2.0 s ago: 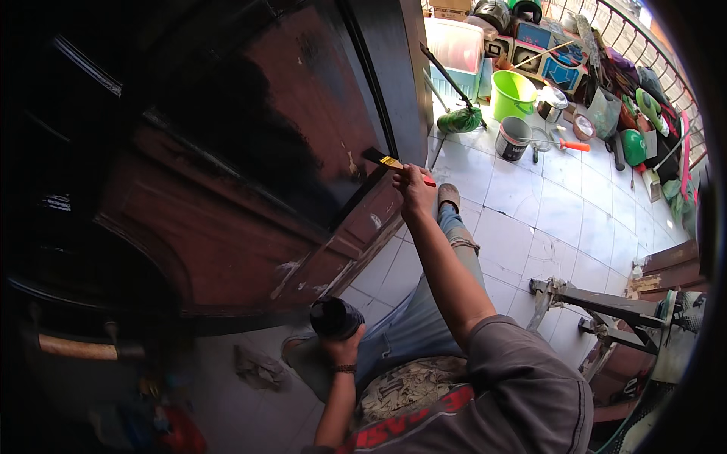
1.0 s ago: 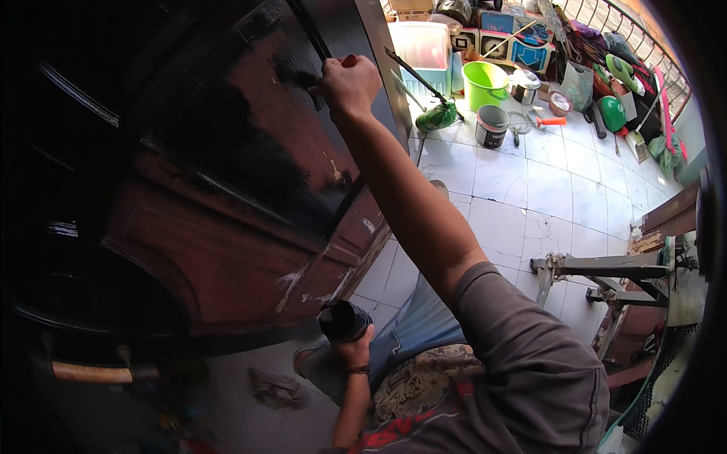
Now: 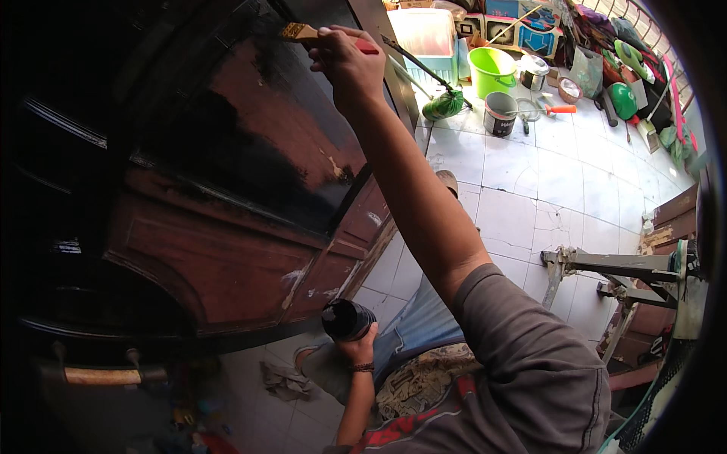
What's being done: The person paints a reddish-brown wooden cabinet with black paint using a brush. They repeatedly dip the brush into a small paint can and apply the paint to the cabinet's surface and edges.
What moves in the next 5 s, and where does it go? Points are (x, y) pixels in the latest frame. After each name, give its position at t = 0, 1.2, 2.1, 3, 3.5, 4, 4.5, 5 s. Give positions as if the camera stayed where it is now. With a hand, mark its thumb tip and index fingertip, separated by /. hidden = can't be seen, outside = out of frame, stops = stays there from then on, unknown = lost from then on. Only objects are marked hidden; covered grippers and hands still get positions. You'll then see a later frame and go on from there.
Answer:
paintbrush with red-tipped wooden handle: (316, 37) (328, 100) (354, 113) (310, 66) (303, 43) (244, 96) (282, 64) (351, 143)
right hand: (325, 27)/(328, 29) (332, 85)/(334, 88) (367, 112)/(368, 110) (322, 57)/(326, 57) (313, 39)/(319, 41) (248, 102)/(245, 95) (294, 88)/(284, 86) (360, 159)/(355, 156)

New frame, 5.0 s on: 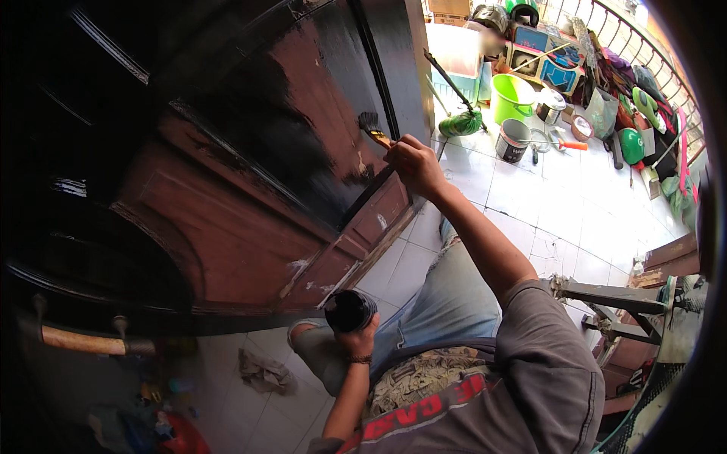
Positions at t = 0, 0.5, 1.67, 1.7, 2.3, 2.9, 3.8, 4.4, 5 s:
paintbrush with red-tipped wooden handle: (384, 141) (393, 121) (405, 187) (406, 189) (404, 178) (395, 179) (403, 173) (405, 185) (391, 184)
small black paint can: (349, 311) (349, 315) (346, 324) (347, 324) (347, 321) (344, 322) (347, 320) (349, 318) (343, 325)
right hand: (390, 158)/(386, 153) (406, 126)/(410, 125) (405, 183)/(407, 185) (408, 188)/(410, 189) (412, 182)/(414, 183) (402, 182)/(404, 183) (412, 174)/(414, 175) (412, 184)/(415, 185) (401, 188)/(402, 189)

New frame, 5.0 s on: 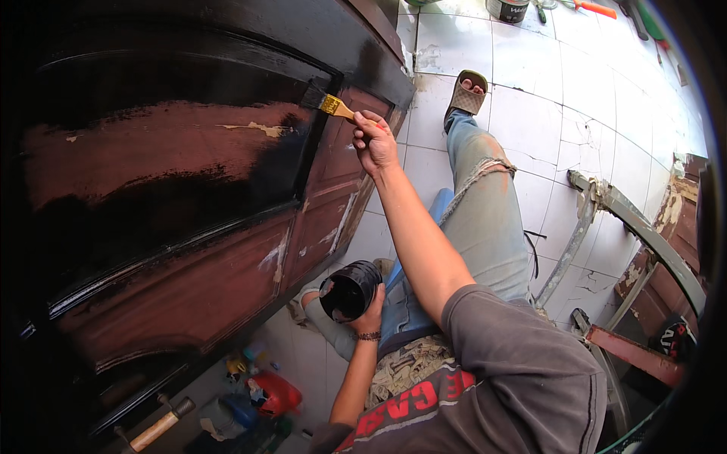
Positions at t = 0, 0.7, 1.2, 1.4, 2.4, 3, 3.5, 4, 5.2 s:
paintbrush with red-tipped wooden handle: (345, 112) (355, 118) (351, 103) (332, 104) (351, 104) (368, 106) (367, 102) (351, 155) (301, 376)
small black paint can: (350, 291) (351, 290) (351, 290) (350, 290) (348, 291) (345, 292) (340, 307) (333, 291) (327, 313)
left hand: (381, 289)/(343, 280) (383, 288)/(342, 278) (382, 286)/(338, 278) (383, 287)/(342, 277) (380, 286)/(335, 278) (375, 285)/(333, 277) (367, 296)/(332, 294) (359, 288)/(303, 287) (332, 311)/(291, 317)
right hand: (360, 114)/(364, 112) (364, 116)/(371, 114) (368, 107)/(373, 105) (352, 103)/(361, 101) (362, 100)/(371, 97) (375, 105)/(386, 103) (378, 108)/(385, 107) (375, 162)/(384, 131) (308, 374)/(297, 382)

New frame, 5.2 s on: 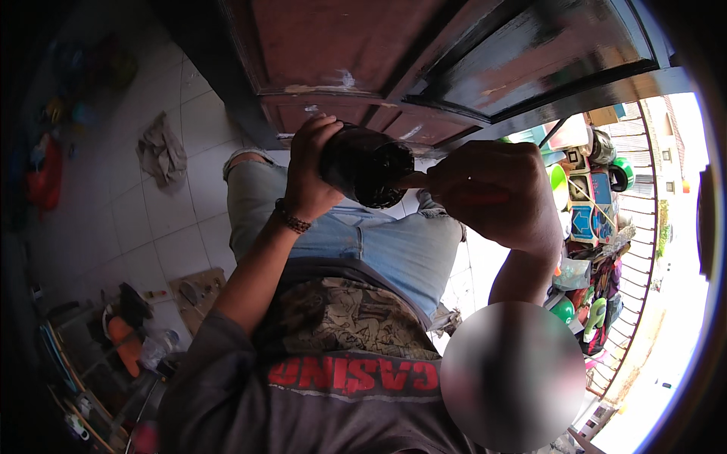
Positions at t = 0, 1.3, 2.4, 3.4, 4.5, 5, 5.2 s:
paintbrush with red-tipped wooden handle: (423, 180) (400, 173) (446, 148) (436, 163) (443, 175) (453, 171) (481, 147)
small black paint can: (366, 166) (363, 159) (356, 152) (358, 155) (341, 152) (315, 162) (323, 163)
left hand: (356, 169)/(340, 125) (348, 163)/(332, 124) (341, 167)/(326, 126) (344, 174)/(333, 133) (340, 173)/(322, 131) (334, 192)/(315, 155) (340, 192)/(325, 155)
right hand: (449, 191)/(439, 182) (411, 184)/(409, 174) (464, 148)/(476, 146) (457, 179)/(463, 166) (464, 178)/(464, 168) (465, 175)/(456, 173) (495, 149)/(486, 145)

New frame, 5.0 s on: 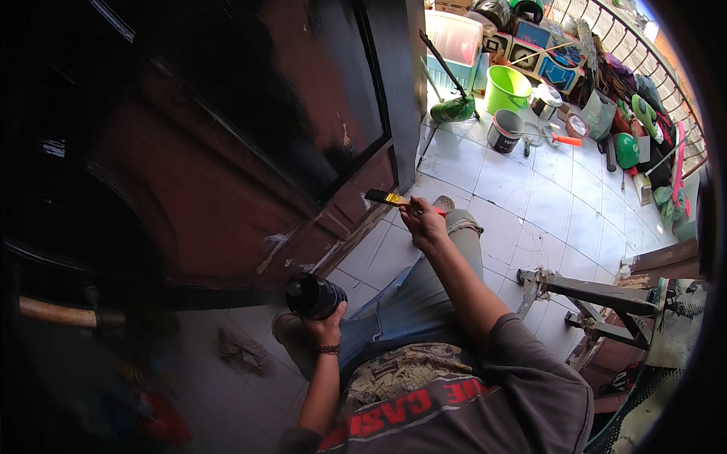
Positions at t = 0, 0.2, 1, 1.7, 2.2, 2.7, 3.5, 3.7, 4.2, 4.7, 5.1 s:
paintbrush with red-tipped wooden handle: (404, 202) (392, 173) (323, 2) outside (348, 27) (343, 17) (327, 46) (312, 42) (320, 42) (316, 41) (317, 34)
right hand: (414, 195)/(410, 199) (399, 163)/(395, 165) outside outside (362, 8)/(367, 12) outside/(357, 2) (332, 33)/(337, 35) (322, 29)/(325, 31) (329, 28)/(332, 30) (317, 27)/(323, 31) (326, 25)/(327, 29)

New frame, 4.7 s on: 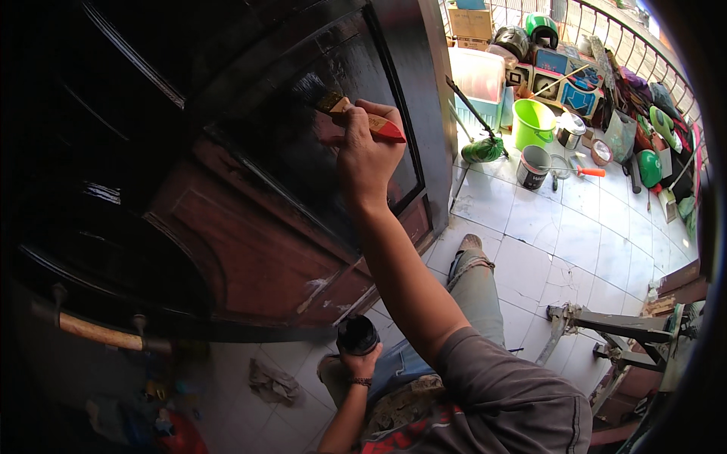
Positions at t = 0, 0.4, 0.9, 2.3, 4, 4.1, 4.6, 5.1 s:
paintbrush with red-tipped wooden handle: (352, 115) (354, 112) (350, 132) (385, 86) (374, 177) (389, 194) (353, 124) (374, 139)
right hand: (352, 102)/(357, 103) (361, 104)/(362, 105) (355, 125)/(360, 125) (389, 83)/(388, 89) (381, 170)/(388, 167) (390, 176)/(395, 177) (365, 118)/(374, 114) (374, 136)/(384, 135)

